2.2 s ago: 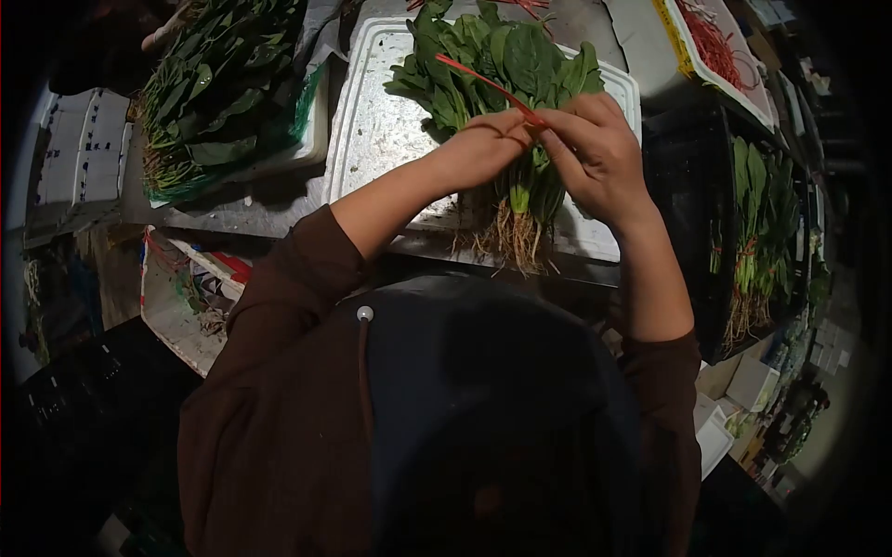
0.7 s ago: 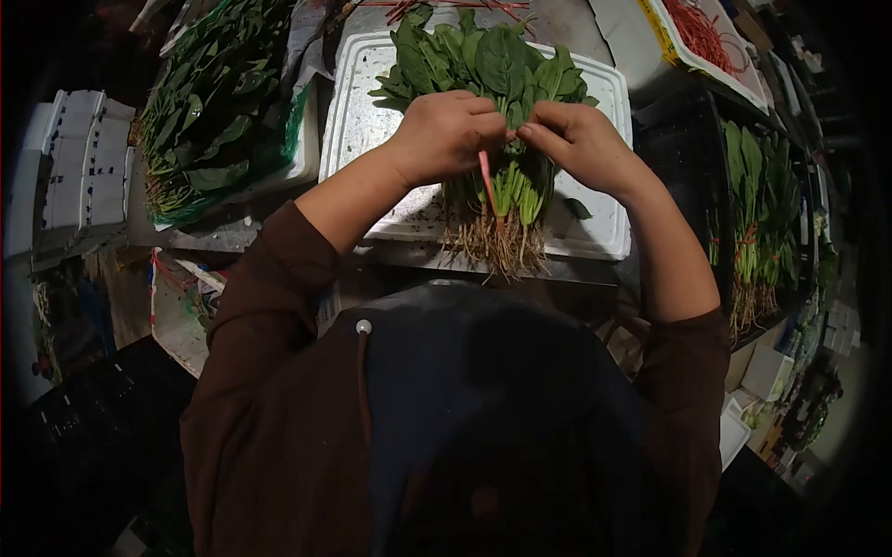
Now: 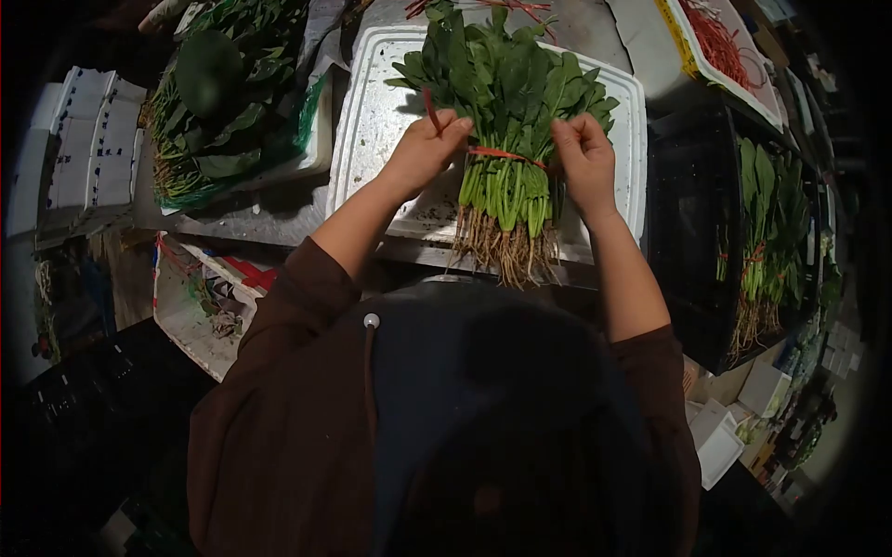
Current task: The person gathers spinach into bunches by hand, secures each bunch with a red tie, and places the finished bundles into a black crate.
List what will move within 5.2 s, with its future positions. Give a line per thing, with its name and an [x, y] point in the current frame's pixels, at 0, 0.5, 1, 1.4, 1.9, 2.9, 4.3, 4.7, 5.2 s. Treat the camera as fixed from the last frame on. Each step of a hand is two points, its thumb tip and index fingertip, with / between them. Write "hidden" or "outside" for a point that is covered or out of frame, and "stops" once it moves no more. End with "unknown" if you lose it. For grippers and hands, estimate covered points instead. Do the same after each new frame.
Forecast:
spinach bunch: [509, 143] [522, 139] [516, 128] [518, 125] [514, 144] [507, 135] [493, 134] [494, 135] [500, 137]
red tie: [502, 155] [546, 135] [539, 146] [544, 147] [532, 175] [529, 161] [525, 165] [521, 159] [520, 166]
left hand: [468, 119]/[456, 141] [533, 159]/[530, 137] [528, 162]/[516, 165] [535, 177]/[518, 172] [522, 170]/[521, 172] [514, 170]/[517, 163] [516, 169]/[517, 160] [511, 170]/[517, 158] [497, 168]/[481, 160]
right hand: [553, 127]/[556, 137] [544, 144]/[538, 148] [555, 138]/[548, 134] [551, 127]/[547, 134] [563, 209]/[562, 205] [542, 152]/[532, 140] [538, 159]/[535, 145] [535, 156]/[534, 145] [561, 173]/[567, 166]

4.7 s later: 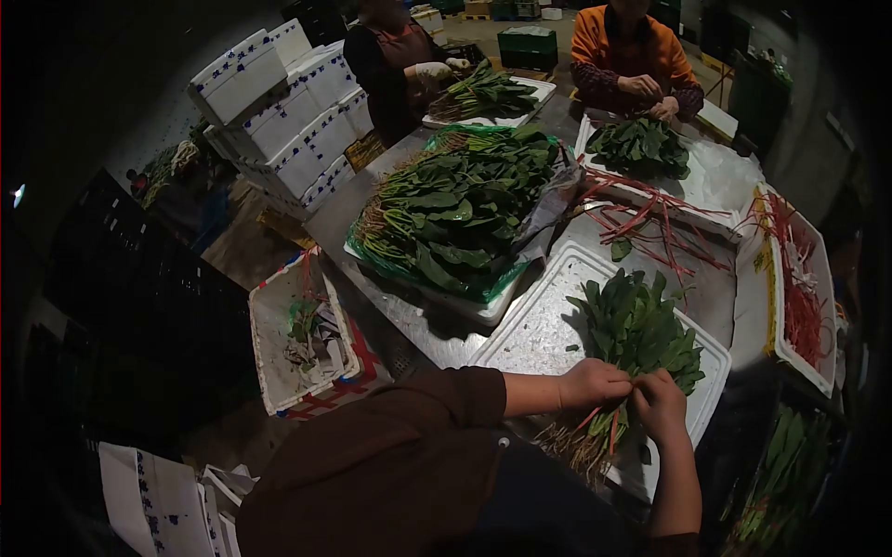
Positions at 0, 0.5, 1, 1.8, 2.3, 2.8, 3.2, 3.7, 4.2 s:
spinach bunch: [619, 368] [621, 371] [630, 380] [630, 380] [669, 379] [796, 479] hidden hidden [798, 487]
red tie: [627, 390] [623, 394] [622, 389] [619, 378] [629, 408] [779, 488] hidden hidden [793, 492]
left hand: [617, 395]/[625, 388] [609, 390]/[602, 380] [620, 361]/[601, 371] [606, 368]/[601, 377] [614, 390]/[618, 383] [764, 437]/[765, 452] [739, 534]/[759, 508] stops
right hand: [636, 391]/[640, 384] [646, 409]/[652, 405] [644, 404]/[649, 415] [634, 396]/[620, 404] [662, 435]/[646, 430] unknown

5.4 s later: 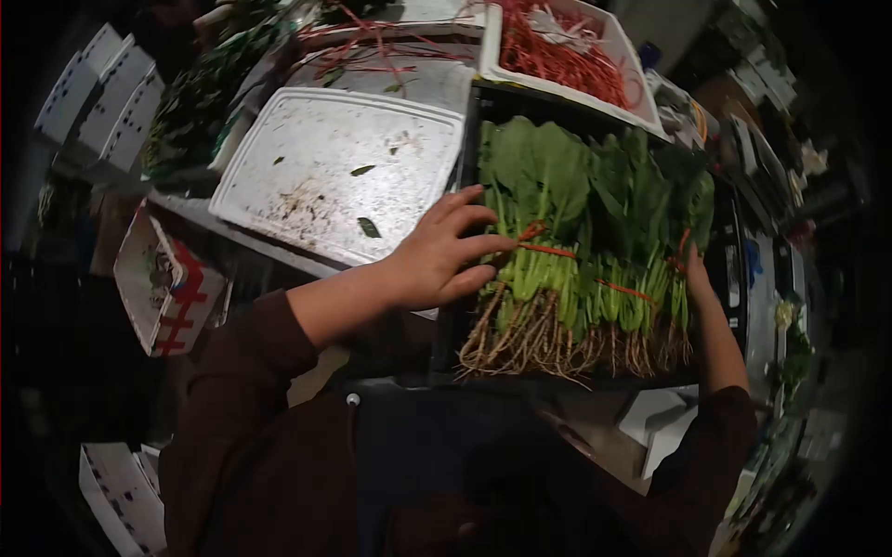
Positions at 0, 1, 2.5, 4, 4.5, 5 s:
red tie: hidden hidden [277, 166] [326, 175] [302, 150] [222, 157]
left hand: [488, 273]/[509, 245] [200, 256]/[215, 258] [187, 171]/[196, 168] [230, 165]/[231, 163] [212, 167]/[213, 156] [145, 167]/[151, 164]
right hand: [689, 234]/[682, 237] [519, 74]/[529, 64] [360, 137]/[366, 140] [438, 187]/[444, 176] [384, 133]/[389, 115] [144, 133]/[145, 120]

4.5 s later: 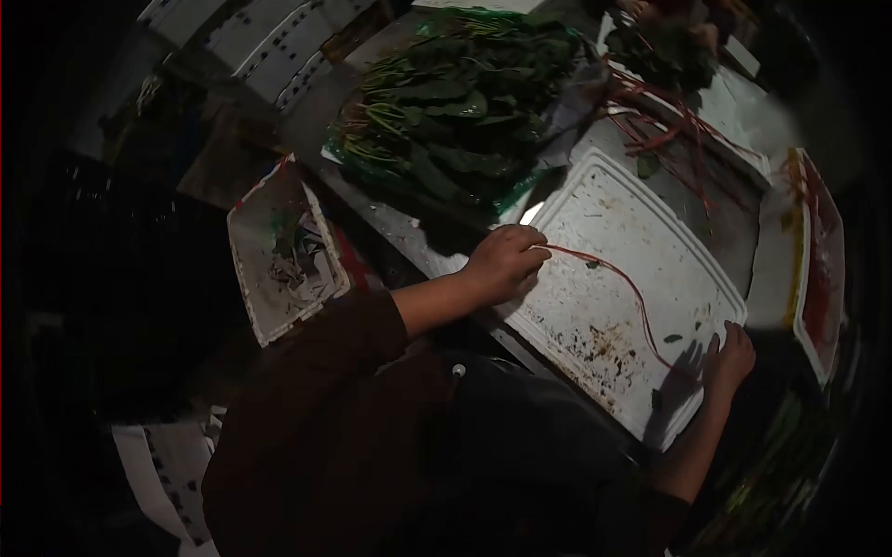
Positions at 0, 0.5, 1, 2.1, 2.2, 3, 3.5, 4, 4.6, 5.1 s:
red tie: [634, 288] [549, 247] stops
spinach bunch: hidden [392, 144] [378, 138] [291, 104] [307, 95] [354, 136] [382, 134] [346, 164] [332, 184] [303, 201]
left hand: [534, 267]/[544, 254] [362, 166]/[367, 159] [360, 155]/[366, 156] [354, 122]/[367, 121] [347, 125]/[363, 125] [334, 119]/[359, 126] [339, 127]/[367, 160] [332, 160]/[360, 155] [335, 184]/[362, 175] [315, 208]/[335, 178]
right hand: [721, 338]/[732, 322] [386, 119]/[388, 93] [367, 144]/[364, 115] [302, 75]/[301, 56] [311, 68]/[308, 56] [354, 120]/[360, 92] [372, 98]/[413, 77] [335, 144]/[372, 106] [317, 179]/[352, 131] [313, 228]/[327, 162]

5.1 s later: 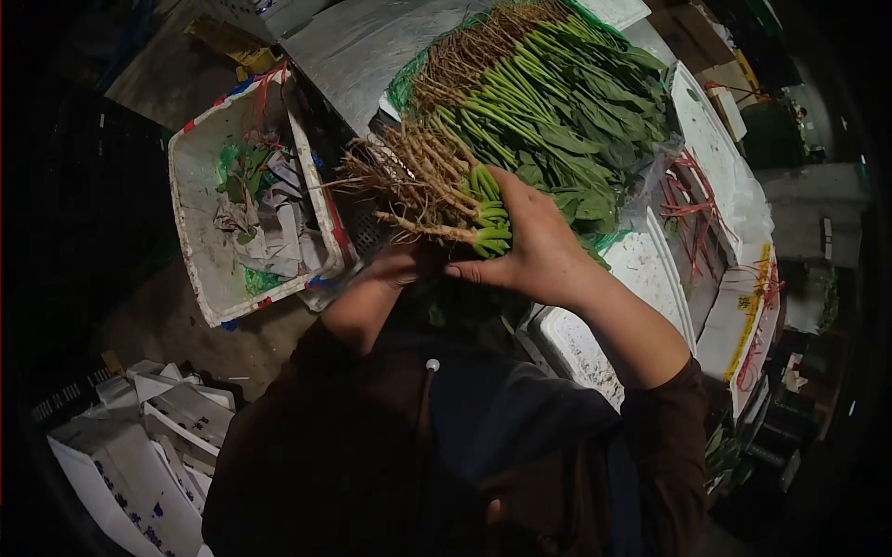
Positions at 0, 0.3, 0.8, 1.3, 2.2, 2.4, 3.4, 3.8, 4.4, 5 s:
spinach bunch: [453, 230] [495, 283] [726, 354] [698, 366] [654, 348] stops
handful of spinach: hidden hidden hidden hidden hidden hidden [550, 196] [495, 147] [488, 128] [478, 159]
left hand: [467, 245]/[473, 189] [478, 311]/[493, 255] [710, 357]/[749, 342] [688, 350]/[709, 365] [627, 347]/[638, 312] [630, 349]/[640, 319] [598, 284]/[591, 269] [441, 131]/[414, 118] [440, 119]/[432, 97] [418, 141]/[421, 117]
right hand: [457, 273]/[486, 170] [512, 342]/[558, 225] [700, 347]/[723, 328] [692, 366]/[707, 361] [648, 365]/[665, 353] [645, 374]/[662, 363] [672, 307]/[703, 279] [465, 146]/[503, 74] [459, 137]/[481, 98] [448, 179]/[445, 118]

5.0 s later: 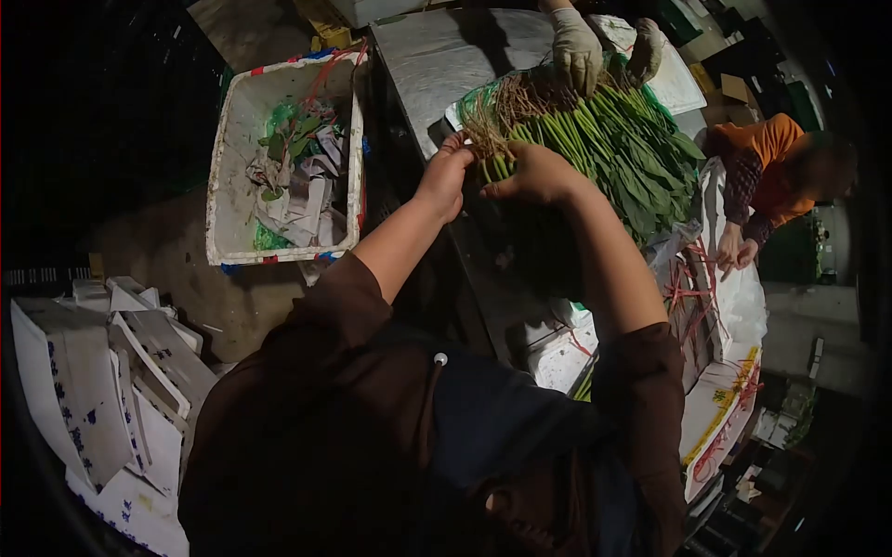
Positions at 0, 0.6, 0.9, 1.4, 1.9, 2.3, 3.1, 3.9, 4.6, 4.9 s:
red tie: [574, 338] [574, 338] [574, 338] [574, 338] [574, 338] [574, 338] [574, 338] [562, 359] [563, 366] [565, 371]
spinach bunch: [630, 412] [630, 412] [630, 412] [630, 412] [623, 421] [619, 410] [618, 390] [602, 393] stops
handful of spinach: [519, 188] [642, 225] [733, 375] [637, 406] [628, 411] [619, 406] [617, 389] [602, 393] stops
left hand: [473, 155]/[482, 135] [600, 225]/[612, 180] [665, 335]/[680, 303] [660, 403]/[648, 410] [634, 427]/[624, 414] [615, 423]/[604, 386] [604, 406]/[607, 380] [585, 354]/[589, 348] [610, 350]/[610, 343] [622, 337]/[618, 339]
right hand: [490, 196]/[502, 143] [650, 235]/[666, 197] [752, 381]/[764, 363] [644, 431]/[659, 419] [626, 451]/[638, 444] [616, 450]/[632, 441] [617, 414]/[632, 399] [603, 464]/[613, 460] [623, 465]/[621, 460] [640, 464]/[637, 457]

